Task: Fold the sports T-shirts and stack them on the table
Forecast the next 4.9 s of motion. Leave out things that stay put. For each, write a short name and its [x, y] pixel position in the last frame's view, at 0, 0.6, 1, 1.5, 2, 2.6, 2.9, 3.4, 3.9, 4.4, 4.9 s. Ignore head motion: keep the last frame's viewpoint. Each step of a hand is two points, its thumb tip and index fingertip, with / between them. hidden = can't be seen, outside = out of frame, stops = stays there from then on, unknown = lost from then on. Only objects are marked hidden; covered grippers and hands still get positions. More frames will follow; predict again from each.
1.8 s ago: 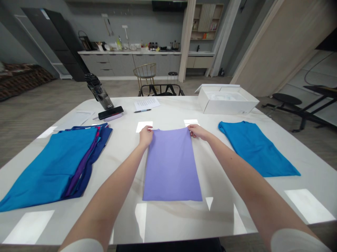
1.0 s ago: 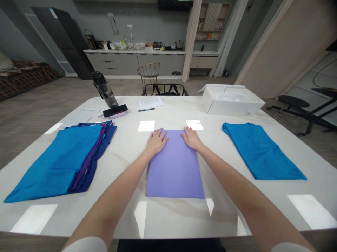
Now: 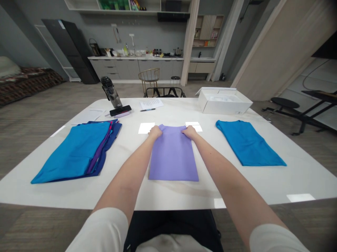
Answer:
lavender T-shirt: [173, 152] [191, 153] outside [319, 179] [288, 140] [248, 145] stops
left hand: [162, 133]/[159, 129] [180, 120]/[179, 122] [280, 106]/[273, 105] [252, 136]/[249, 136] [239, 115]/[236, 113] [241, 139]/[236, 133] [253, 154]/[247, 143] [232, 159]/[229, 147] [137, 143]/[140, 138] [77, 147]/[80, 148] [115, 140]/[118, 141]
right hand: [182, 132]/[184, 132] [208, 127]/[205, 124] outside [300, 137]/[295, 139] [272, 112]/[268, 114] [238, 132]/[237, 128] [248, 140]/[246, 134] [247, 152]/[247, 146] [154, 145]/[152, 143] [106, 157]/[103, 156] [125, 148]/[122, 140]

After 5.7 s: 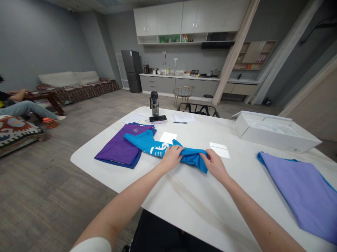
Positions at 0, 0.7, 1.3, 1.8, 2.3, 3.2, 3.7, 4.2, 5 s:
bright blue T-shirt with chest logos: [167, 150] [194, 160] [207, 168] [206, 174] [197, 173] [194, 171] [190, 166] [193, 167] [197, 169]
left hand: [183, 155]/[186, 150] [191, 159]/[194, 158] [209, 169]/[209, 163] [207, 165]/[209, 164] [186, 155]/[184, 148] [188, 142]/[189, 143] [155, 135]/[154, 132] [176, 149]/[177, 145] [184, 145]/[181, 140]
right hand: [201, 153]/[204, 158] [227, 191]/[235, 195] [189, 207]/[182, 196] [217, 167]/[217, 166] [190, 148]/[188, 149] [201, 150]/[202, 148] [198, 155]/[199, 155] [229, 160]/[228, 160] [231, 153]/[232, 156]

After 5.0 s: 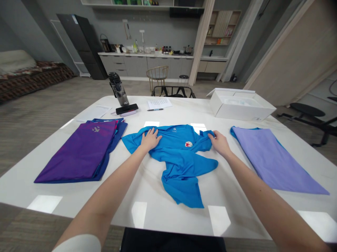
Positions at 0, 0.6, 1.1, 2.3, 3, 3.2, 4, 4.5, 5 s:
bright blue T-shirt with chest logos: [179, 155] [181, 153] [181, 152] [184, 144] [184, 144] [185, 144] [180, 150] [175, 152] [176, 156]
left hand: [161, 136]/[158, 130] [167, 133]/[165, 131] [169, 130]/[164, 125] [171, 119]/[167, 114] [184, 136]/[183, 136] [185, 144]/[187, 141] [173, 173]/[179, 173] [161, 166]/[159, 170] [152, 183]/[151, 183]
right hand: [209, 135]/[209, 136] [214, 139]/[213, 137] [201, 128]/[200, 128] [198, 119]/[199, 115] [190, 136]/[193, 137] [194, 148]/[198, 147] [185, 172]/[182, 165] [185, 167]/[177, 159] [214, 174]/[210, 173]

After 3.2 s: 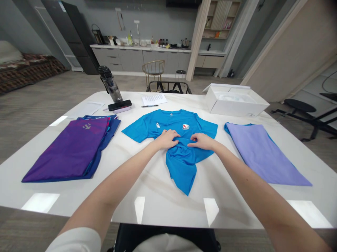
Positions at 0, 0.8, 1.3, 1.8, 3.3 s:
bright blue T-shirt with chest logos: [179, 141] [173, 147] [168, 148] [169, 153] [173, 161]
left hand: [179, 141]/[181, 137] [165, 170]/[171, 169] [153, 162]/[152, 167] [144, 179]/[143, 180] [156, 208]/[155, 205]
right hand: [188, 144]/[192, 143] [177, 168]/[175, 161] [178, 163]/[170, 155] [206, 170]/[202, 168] [224, 203]/[210, 194]

